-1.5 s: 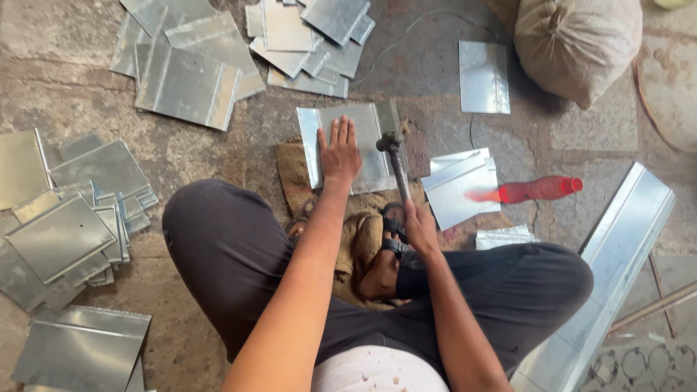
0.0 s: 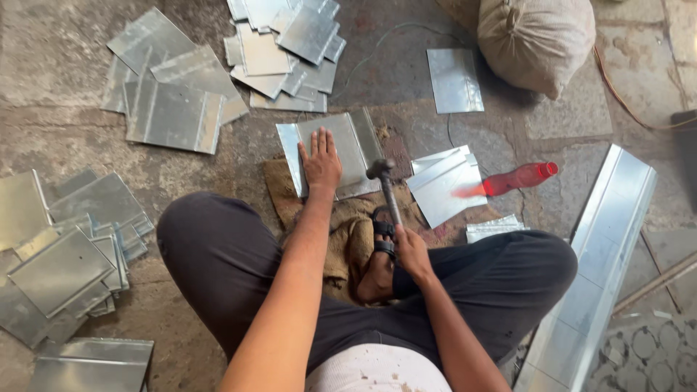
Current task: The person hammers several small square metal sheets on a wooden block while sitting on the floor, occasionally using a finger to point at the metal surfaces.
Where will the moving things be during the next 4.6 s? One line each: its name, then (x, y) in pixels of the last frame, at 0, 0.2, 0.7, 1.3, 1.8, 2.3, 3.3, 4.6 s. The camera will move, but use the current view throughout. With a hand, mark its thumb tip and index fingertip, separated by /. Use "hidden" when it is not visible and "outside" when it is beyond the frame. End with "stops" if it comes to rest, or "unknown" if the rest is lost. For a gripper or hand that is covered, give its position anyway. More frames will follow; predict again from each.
dark metal hammer: (389, 198) (423, 178) (398, 184) (398, 180) (399, 180) (398, 184) (415, 171) (518, 218)
square metal sheet with folded edges: (332, 155) (334, 155) (329, 150) (338, 158) (331, 166) (315, 140) (339, 147) (340, 146)
left hand: (337, 146)/(329, 121) (329, 146)/(320, 119) (291, 142)/(285, 138) (334, 173)/(356, 162) (309, 175)/(275, 157) (291, 139)/(282, 115) (348, 130)/(329, 105) (341, 129)/(333, 106)
right hand: (402, 225)/(398, 240) (424, 209)/(415, 223) (382, 199)/(391, 209) (397, 184)/(383, 195) (395, 186)/(385, 198) (397, 188)/(395, 190) (405, 207)/(407, 203) (463, 229)/(447, 219)

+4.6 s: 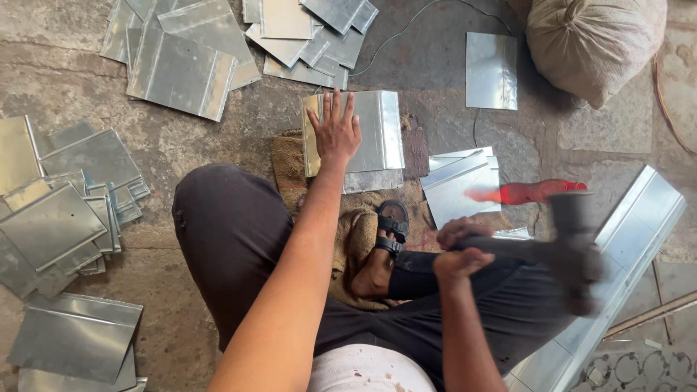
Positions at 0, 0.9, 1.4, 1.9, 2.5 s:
dark metal hammer: (528, 250) (429, 161) (424, 197) (607, 287) (608, 236)
square metal sheet with folded edges: (353, 133) (354, 130) (349, 148) stops
left hand: (356, 115)/(351, 88) (361, 114)/(361, 91) (353, 134)/(352, 110) (354, 132)/(353, 107) (354, 128)/(355, 108)
right hand: (467, 251)/(452, 234) (440, 201)/(426, 217) (436, 223)/(416, 227) (508, 265)/(491, 231) (528, 236)/(503, 210)

